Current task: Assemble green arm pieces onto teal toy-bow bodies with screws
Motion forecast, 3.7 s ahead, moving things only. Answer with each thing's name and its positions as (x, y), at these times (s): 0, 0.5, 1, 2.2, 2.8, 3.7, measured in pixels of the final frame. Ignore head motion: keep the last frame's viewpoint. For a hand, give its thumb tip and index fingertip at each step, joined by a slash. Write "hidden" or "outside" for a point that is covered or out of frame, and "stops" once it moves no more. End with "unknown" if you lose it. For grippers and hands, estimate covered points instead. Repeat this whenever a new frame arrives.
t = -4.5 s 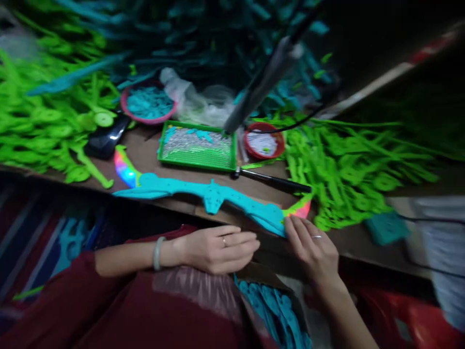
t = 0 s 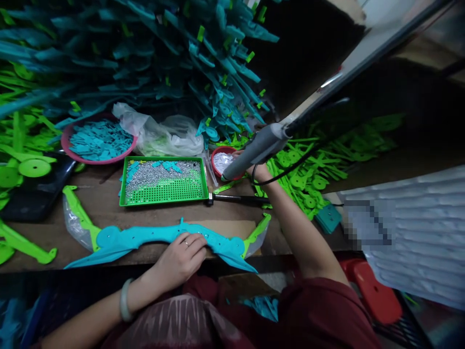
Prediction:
left hand: (204, 254)/(206, 254) (207, 252)/(206, 252) (203, 246)/(206, 240) unknown

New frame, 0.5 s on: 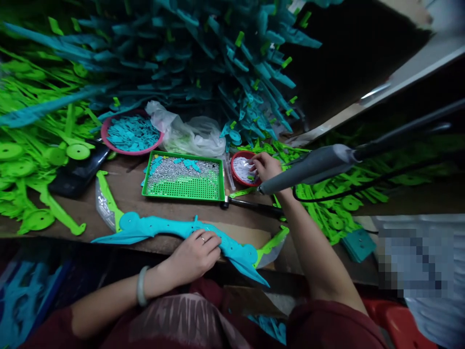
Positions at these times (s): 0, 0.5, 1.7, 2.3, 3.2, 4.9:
left hand: (219, 253)/(218, 253) (216, 245)/(219, 240) unknown
right hand: (253, 160)/(251, 163) (283, 196)/(278, 198) (273, 229)/(268, 235) (233, 243)/(228, 245) (229, 254)/(225, 238) outside

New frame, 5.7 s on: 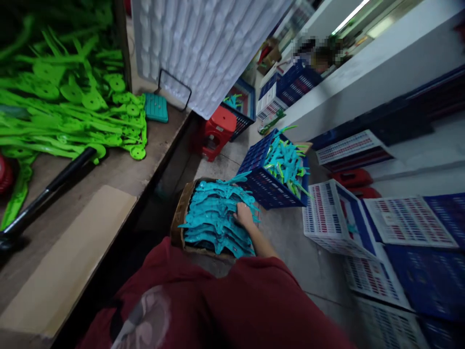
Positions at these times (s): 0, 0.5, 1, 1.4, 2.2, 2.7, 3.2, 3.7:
teal bow body half-shell: hidden hidden hidden (215, 218) (202, 180) (214, 184) (202, 184) (52, 330)
right hand: (234, 210)/(237, 204) (261, 205)/(265, 201) (244, 197)/(245, 192) (229, 213)/(227, 205) (224, 202)/(224, 196) (253, 177)/(267, 160) (236, 185)/(250, 166) (54, 281)/outside

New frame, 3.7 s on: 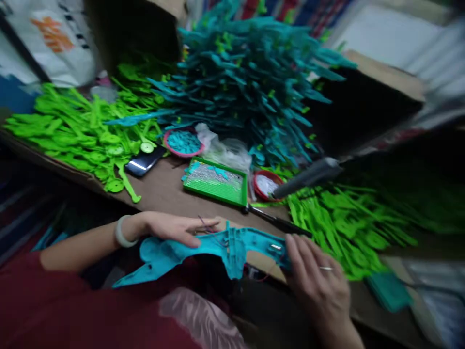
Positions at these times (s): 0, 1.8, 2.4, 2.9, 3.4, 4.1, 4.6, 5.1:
teal bow body half-shell: (232, 246) (209, 212) stops
green arm piece: hidden hidden (174, 198) (186, 216) (197, 202) (200, 202) stops
right hand: (284, 257)/(284, 237) (200, 215)/(190, 212) (218, 206)/(209, 206) (198, 215)/(200, 222) (193, 208)/(197, 216) (196, 207)/(199, 218) stops

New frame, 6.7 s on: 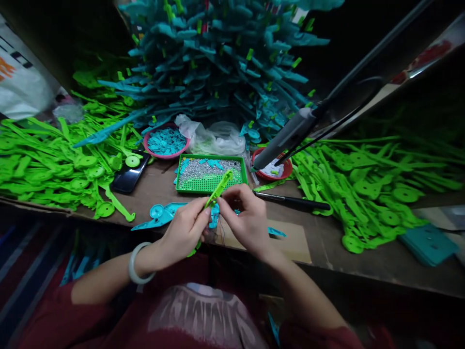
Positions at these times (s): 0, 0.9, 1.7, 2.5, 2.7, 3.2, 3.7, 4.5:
teal bow body half-shell: (212, 214) (212, 214) (212, 214) (240, 211) (243, 210) (244, 211) (243, 212) (249, 212)
green arm piece: (209, 206) (202, 199) (206, 209) (152, 199) (164, 201) (170, 202) (170, 206) (171, 208)
left hand: (211, 208)/(220, 205) (201, 207)/(208, 198) (205, 215)/(211, 223) (149, 192)/(156, 198) (163, 192)/(167, 199) (167, 198)/(165, 211) (174, 218)/(180, 212) (176, 214)/(178, 217)
right hand: (219, 198)/(220, 202) (207, 196)/(206, 197) (210, 209)/(212, 209) (198, 219)/(197, 206) (201, 208)/(201, 210) (204, 214)/(202, 217) (196, 222)/(194, 224) (208, 216)/(206, 220)

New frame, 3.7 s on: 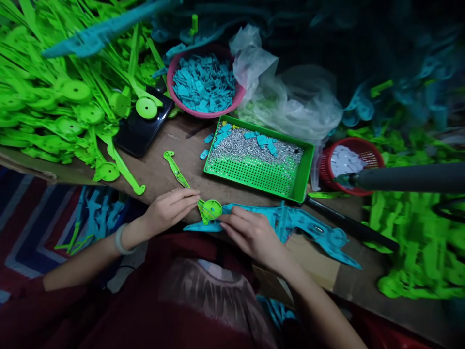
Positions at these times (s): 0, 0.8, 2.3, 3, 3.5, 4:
left hand: (192, 207)/(202, 201) (195, 202)/(197, 203) (204, 218)/(204, 203) (198, 204)/(200, 206) (208, 215)/(209, 210) (205, 212)/(209, 208)
right hand: (223, 225)/(217, 223) (238, 218)/(232, 218) (231, 213)/(231, 220) (226, 224)/(225, 229) (230, 204)/(230, 210) (235, 214)/(227, 211)

